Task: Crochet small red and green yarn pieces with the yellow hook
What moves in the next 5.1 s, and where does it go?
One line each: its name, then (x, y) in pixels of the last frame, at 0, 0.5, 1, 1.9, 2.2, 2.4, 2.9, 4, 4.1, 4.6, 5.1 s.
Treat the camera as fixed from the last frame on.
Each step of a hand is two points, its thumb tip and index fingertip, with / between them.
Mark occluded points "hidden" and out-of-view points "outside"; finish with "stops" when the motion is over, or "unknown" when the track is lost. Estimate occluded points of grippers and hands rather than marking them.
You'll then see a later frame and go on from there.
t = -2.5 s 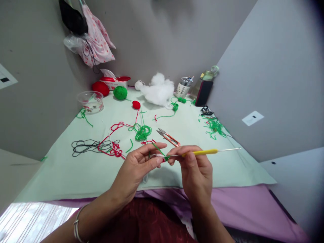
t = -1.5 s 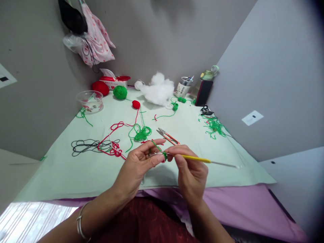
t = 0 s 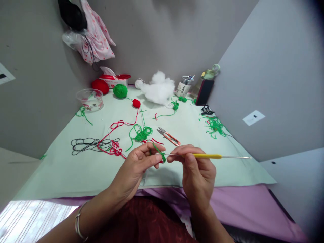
yellow crochet hook: (206, 156) (195, 150) (197, 160) (179, 190) (200, 157) (197, 158) (207, 158) (185, 166) (179, 176) (162, 179) (160, 172)
small red and green crochet piece: (163, 159) (165, 163) (166, 162) (165, 160) (165, 159) (164, 157) (160, 153) (160, 158) (158, 155) (152, 152) (153, 154)
left hand: (166, 153)/(165, 149) (168, 157)/(168, 153) (169, 160)/(158, 130) (168, 156)/(160, 135) (167, 154)/(163, 137) (167, 154)/(164, 138) (165, 150)/(167, 141) (163, 154)/(160, 142) (163, 153)/(159, 141) (155, 144)/(153, 139) (155, 141)/(150, 139)
right hand: (187, 153)/(177, 154) (185, 149)/(177, 155) (179, 156)/(171, 157) (169, 165)/(161, 161) (182, 154)/(174, 154) (176, 152)/(170, 151) (183, 153)/(175, 152) (165, 157)/(160, 154) (163, 161)/(158, 155) (161, 164)/(151, 154) (155, 154)/(150, 146)

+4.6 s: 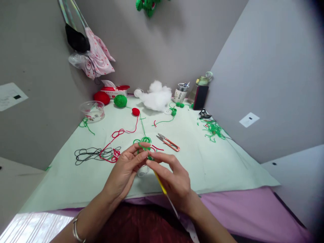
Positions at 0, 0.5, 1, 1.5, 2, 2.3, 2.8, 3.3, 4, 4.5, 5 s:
yellow crochet hook: (160, 184) (158, 177) (153, 175) (150, 163) (146, 171) (141, 172) (142, 174) (143, 175) (144, 176) (157, 174) (180, 153)
small red and green crochet piece: (150, 159) (151, 160) (152, 154) (148, 148) (144, 153) (139, 155) (140, 157) (142, 158) (143, 159) (152, 153) (162, 156)
orange thread snips: (168, 142) (168, 142) (168, 142) (168, 142) (167, 138) (164, 155) (155, 161) (156, 160) (158, 155) (176, 133) (176, 133)
left hand: (153, 150)/(151, 146) (152, 148)/(149, 145) (154, 148)/(150, 145) (149, 141)/(143, 137) (145, 145)/(140, 142) (138, 145)/(134, 141) (140, 146)/(136, 142) (142, 147)/(138, 143) (143, 148)/(139, 146) (152, 143)/(148, 142) (162, 152)/(158, 141)
right hand: (160, 170)/(149, 160) (153, 160)/(148, 153) (159, 150)/(154, 153) (161, 144)/(158, 146) (172, 142)/(168, 144) (168, 156)/(157, 162) (160, 160)/(149, 169) (159, 159)/(151, 170) (161, 153)/(156, 165) (157, 161)/(145, 157) (166, 151)/(162, 149)

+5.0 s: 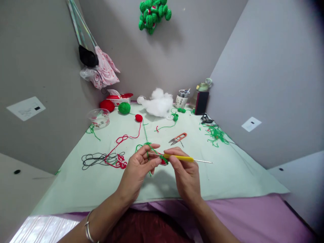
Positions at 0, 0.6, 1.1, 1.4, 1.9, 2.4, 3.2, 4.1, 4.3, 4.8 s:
yellow crochet hook: (181, 158) (180, 163) (189, 162) (194, 156) (185, 190) (194, 164) (193, 171) (200, 172) (188, 200) (202, 170)
left hand: (164, 157)/(160, 146) (161, 155)/(161, 148) (163, 161)/(162, 148) (161, 160)/(161, 149) (164, 163)/(160, 147) (161, 158)/(162, 149) (164, 159)/(165, 153) (162, 163)/(162, 151) (160, 160)/(157, 145) (161, 158)/(157, 144)
right hand: (168, 156)/(163, 154) (166, 158)/(163, 155) (172, 159)/(168, 158) (180, 157)/(172, 160) (167, 172)/(158, 167) (175, 159)/(167, 159) (172, 164)/(166, 160) (178, 167)/(168, 164) (168, 175)/(160, 170) (179, 163)/(171, 163)

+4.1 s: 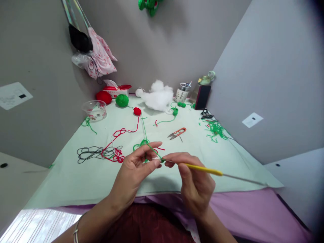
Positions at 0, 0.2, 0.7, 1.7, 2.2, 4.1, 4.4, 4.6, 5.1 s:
yellow crochet hook: (202, 169) (189, 197) (204, 166) (170, 126) (164, 135) hidden hidden (162, 136) (139, 109)
small red and green crochet piece: (161, 161) (158, 158) (163, 155) (154, 129) (152, 135) (151, 135) (149, 133) (149, 132) (130, 114)
tangle of green working yarn: (142, 146) (142, 146) (142, 146) (142, 146) (142, 146) (142, 146) (142, 146) (142, 146) (133, 129)
loose red yarn tangle: (115, 153) (115, 153) (115, 153) (115, 153) (115, 153) (115, 153) (115, 153) (115, 153) (124, 156)
left hand: (162, 159)/(162, 146) (160, 155)/(156, 140) (161, 153)/(157, 138) (156, 125)/(153, 120) (155, 129)/(152, 126) (152, 133)/(152, 129) (150, 129)/(151, 129) (149, 127)/(148, 134) (128, 109)/(125, 113)
right hand: (178, 163)/(169, 160) (168, 170)/(159, 166) (180, 159)/(171, 158) (160, 125)/(154, 128) (156, 132)/(150, 132) unknown

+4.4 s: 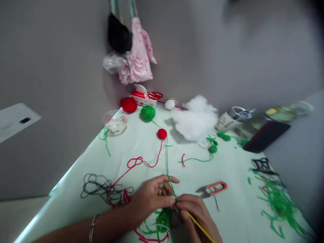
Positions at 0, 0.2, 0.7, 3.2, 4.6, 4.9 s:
yellow crochet hook: hidden (200, 230) (171, 163) (179, 146) outside (274, 218)
small red and green crochet piece: (176, 202) (177, 200) (156, 169) (174, 152) (198, 179) (204, 183)
tangle of green working yarn: (162, 221) (162, 221) (152, 188) hidden (171, 136) (171, 136)
loose red yarn tangle: (122, 194) (122, 194) (131, 212) (170, 129) stops
left hand: (181, 205)/(178, 187) (180, 196)/(172, 198) (155, 162)/(148, 161) (170, 139)/(169, 137) (208, 173)/(204, 148) (211, 180)/(208, 157)

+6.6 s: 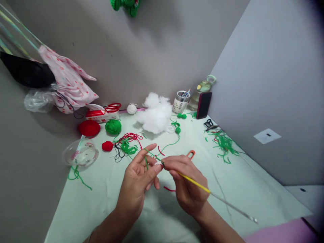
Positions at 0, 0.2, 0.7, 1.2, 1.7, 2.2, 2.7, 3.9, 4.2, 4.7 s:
yellow crochet hook: (195, 183) (203, 173) (202, 172) (177, 199) (185, 185) (194, 159) (180, 192) (192, 152) (195, 185) (191, 164)
left hand: (163, 163)/(156, 145) (160, 161)/(155, 145) (160, 161)/(155, 147) (167, 168)/(159, 147) (166, 165)/(159, 147) (165, 162)/(163, 150) (163, 163)/(155, 145) (162, 161)/(160, 148) (162, 163)/(155, 147) (164, 161)/(161, 147)
right hand: (173, 169)/(162, 167) (181, 166)/(169, 163) (179, 167)/(167, 166) (165, 173)/(155, 168) (165, 168)/(157, 165) (175, 156)/(167, 159) (165, 173)/(155, 168) (182, 153)/(172, 158) (171, 172)/(160, 168) (174, 159)/(166, 162)

